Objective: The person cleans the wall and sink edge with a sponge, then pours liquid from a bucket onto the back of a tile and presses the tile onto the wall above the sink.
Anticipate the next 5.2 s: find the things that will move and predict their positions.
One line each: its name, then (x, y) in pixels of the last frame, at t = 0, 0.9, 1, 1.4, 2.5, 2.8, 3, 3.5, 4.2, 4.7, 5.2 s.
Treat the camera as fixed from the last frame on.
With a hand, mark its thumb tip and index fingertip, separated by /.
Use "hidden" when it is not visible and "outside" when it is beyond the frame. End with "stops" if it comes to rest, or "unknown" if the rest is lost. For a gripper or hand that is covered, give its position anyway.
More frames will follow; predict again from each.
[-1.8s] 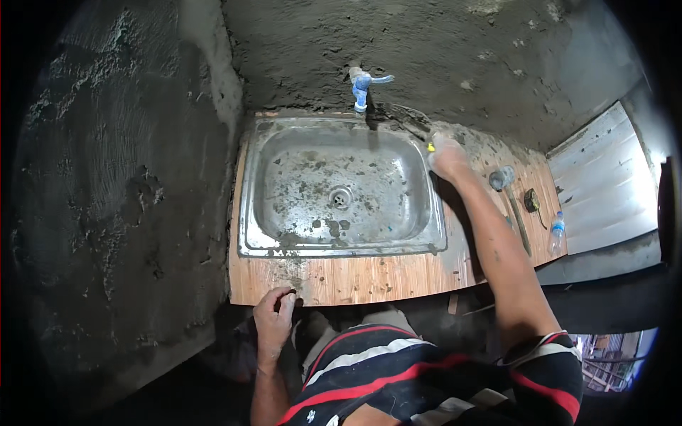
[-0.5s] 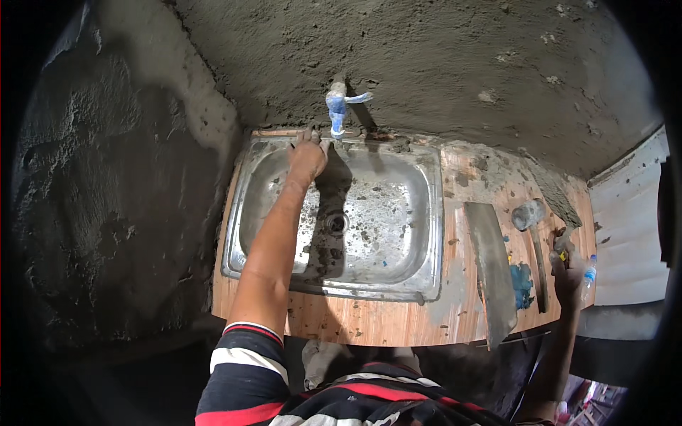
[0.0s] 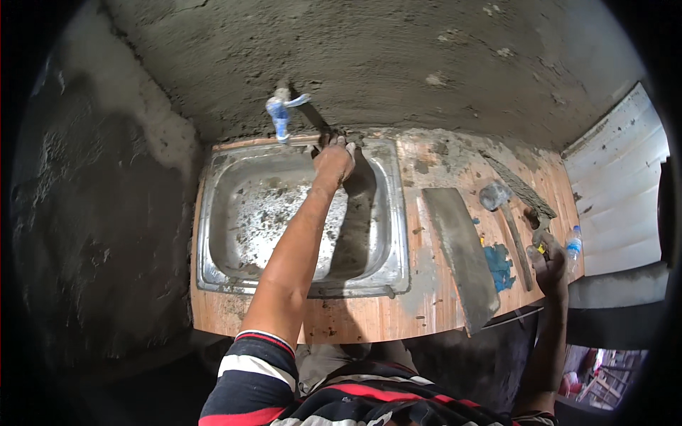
pointed trowel with yellow and black handle: (527, 198) (529, 200) (518, 193) (506, 198) (425, 142) (467, 140) (482, 147) (395, 156) (246, 149) (238, 163) (240, 165)
left hand: (351, 146)/(343, 142) (406, 148)/(401, 146) (388, 164)/(385, 150) (361, 171)/(342, 147) (400, 176)/(397, 169) (416, 180)/(412, 175) (411, 173)/(406, 169) (315, 256)/(312, 247) (234, 342)/(233, 334) (232, 340)/(232, 333) (234, 334)/(235, 327)
right hand: (534, 250)/(538, 237) (533, 242)/(534, 233) (526, 234)/(528, 226) (517, 235)/(518, 227) (447, 166)/(447, 167) (485, 174)/(485, 175) (490, 179)/(496, 181) (427, 185)/(433, 175) (268, 161)/(274, 158) (265, 185)/(270, 186) (263, 189)/(266, 189)

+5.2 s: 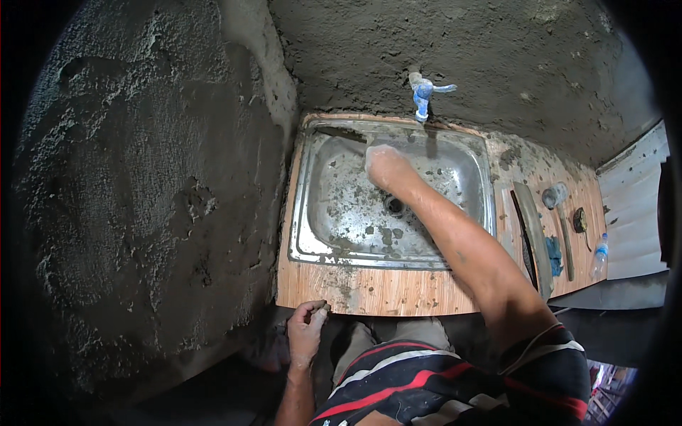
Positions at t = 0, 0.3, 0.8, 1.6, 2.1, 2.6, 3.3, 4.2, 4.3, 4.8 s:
pointed trowel with yellow and black handle: (353, 135) (364, 135) (358, 130) (439, 149) (544, 163) (572, 203) (570, 208) stops
worn teal sponge: (553, 255) (553, 255) (553, 255) (553, 255) (553, 255) (553, 255) (553, 255) (415, 236) (382, 204) (316, 115)
left hand: (324, 312)/(323, 304) (323, 313)/(322, 306) (327, 310)/(327, 304) (344, 306)/(343, 300) (388, 272)/(385, 262) (472, 262)/(470, 246) (478, 273)/(473, 261) (423, 224)/(426, 220) (385, 191)/(383, 189) (312, 121)/(304, 116)
right hand: (375, 163)/(374, 163) (387, 160)/(386, 160) (375, 155)/(380, 156) (457, 169)/(459, 172) (550, 202)/(548, 200) (574, 219)/(571, 224) (552, 273)/(549, 246) (446, 258)/(454, 216) (455, 252)/(469, 214) (484, 269)/(490, 254)

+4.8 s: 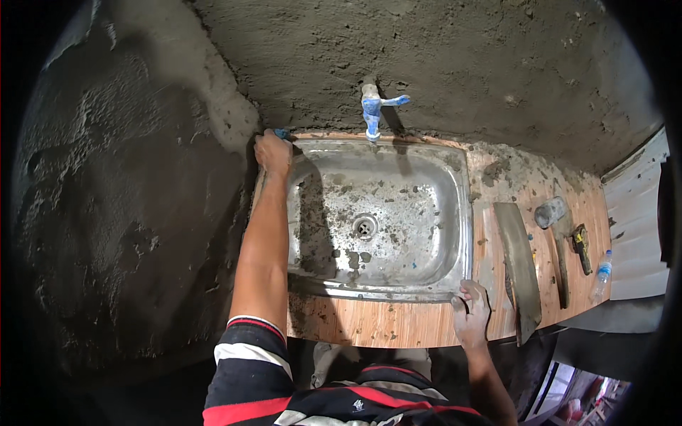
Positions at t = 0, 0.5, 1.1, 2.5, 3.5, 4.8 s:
worn teal sponge: (279, 135) (306, 132) (405, 148) (351, 141) (476, 161) (280, 136)
left hand: (279, 140)/(272, 136) (308, 141)/(302, 139) (412, 156)/(407, 146) (348, 143)/(342, 134) (493, 171)/(482, 156) (279, 142)/(272, 138)
right hand: (457, 299)/(464, 283) (458, 296)/(463, 287) (460, 293)/(465, 283) (461, 292)/(463, 286) (465, 294)/(464, 290) (430, 279)/(423, 272)

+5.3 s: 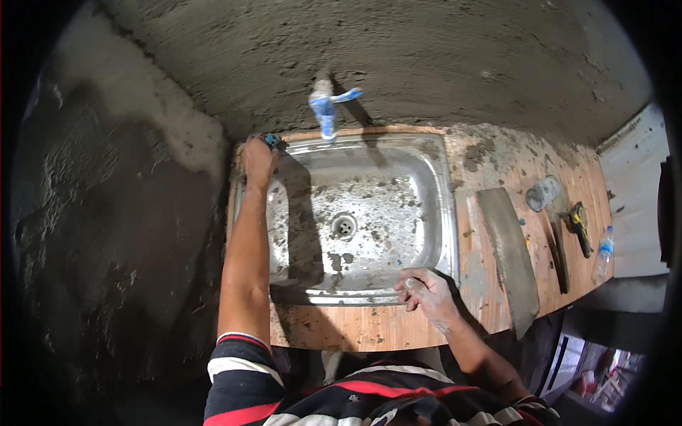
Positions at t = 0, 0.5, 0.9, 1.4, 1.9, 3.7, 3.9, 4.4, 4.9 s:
worn teal sponge: (270, 142) (388, 135) (438, 133) (446, 250) (420, 258) (463, 125) (422, 121) (437, 156) (441, 152)
left hand: (271, 147)/(267, 141) (386, 140)/(383, 127) (438, 139)/(434, 129) (458, 257)/(452, 240) (430, 275)/(419, 239) (310, 342)/(311, 327) (315, 335)/(316, 319) (310, 342)/(309, 326) (302, 343)/(302, 328)
right hand: (408, 281)/(402, 275) (414, 294)/(406, 288) (437, 304)/(427, 298) (468, 283)/(452, 270) (421, 284)/(430, 248) (455, 130)/(460, 126) (428, 131)/(436, 122) (424, 143)/(413, 130) (440, 147)/(443, 142)

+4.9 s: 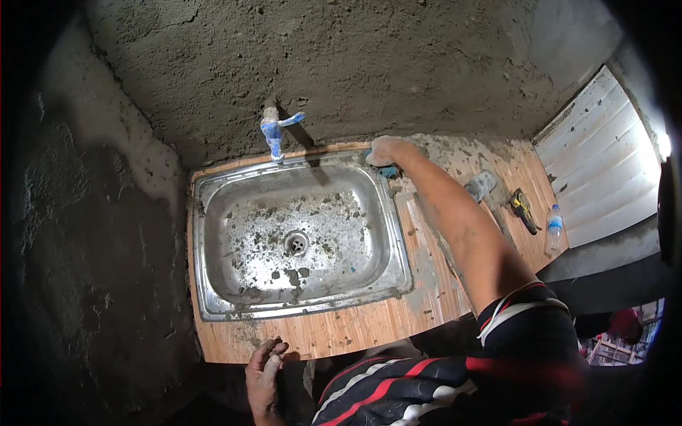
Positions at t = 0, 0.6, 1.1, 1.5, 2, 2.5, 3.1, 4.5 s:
worn teal sponge: (379, 165) (365, 147) (380, 164) (378, 215) (232, 177) (219, 188) (205, 185) (221, 195)
left hand: (276, 355)/(273, 342) (280, 351)/(275, 336) (277, 365)/(272, 351) (269, 367)/(265, 350) (250, 395)/(243, 382) (241, 402)/(237, 394) (245, 398)/(245, 392) (267, 403)/(261, 398)
right hand: (378, 160)/(381, 156) (372, 150)/(365, 137) (391, 159)/(383, 158) (384, 210)/(375, 205) (225, 174)/(234, 159) (220, 171)/(222, 165) (207, 180)/(202, 178) (221, 184)/(221, 180)

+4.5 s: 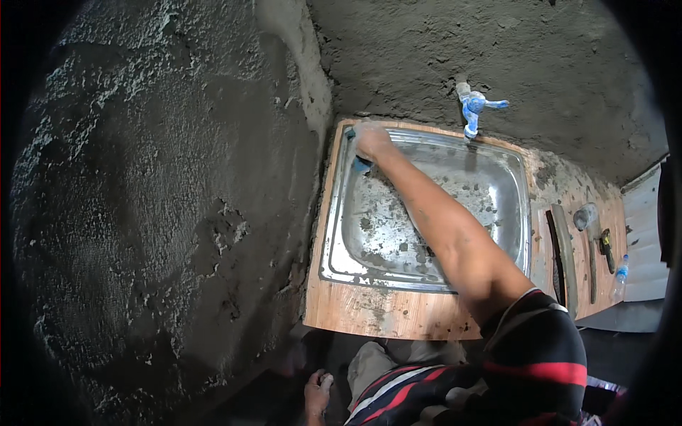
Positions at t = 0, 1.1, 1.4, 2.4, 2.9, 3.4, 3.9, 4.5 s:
worn teal sponge: (358, 152) (362, 143) (358, 145) (357, 170) (371, 241) (457, 264) (454, 335) (453, 263)
left hand: (331, 377)/(324, 371) (327, 384)/(319, 378) (339, 394)/(333, 392) (338, 395)/(334, 393) (333, 384)/(331, 385) (359, 371)/(358, 369) (451, 336)/(449, 313) (470, 276)/(438, 237)
right hand: (362, 140)/(361, 136) (363, 128)/(372, 127) (361, 144)/(363, 133) (350, 169)/(349, 160) (368, 235)/(373, 220) (464, 259)/(459, 251) (469, 354)/(468, 308) (474, 363)/(462, 349)

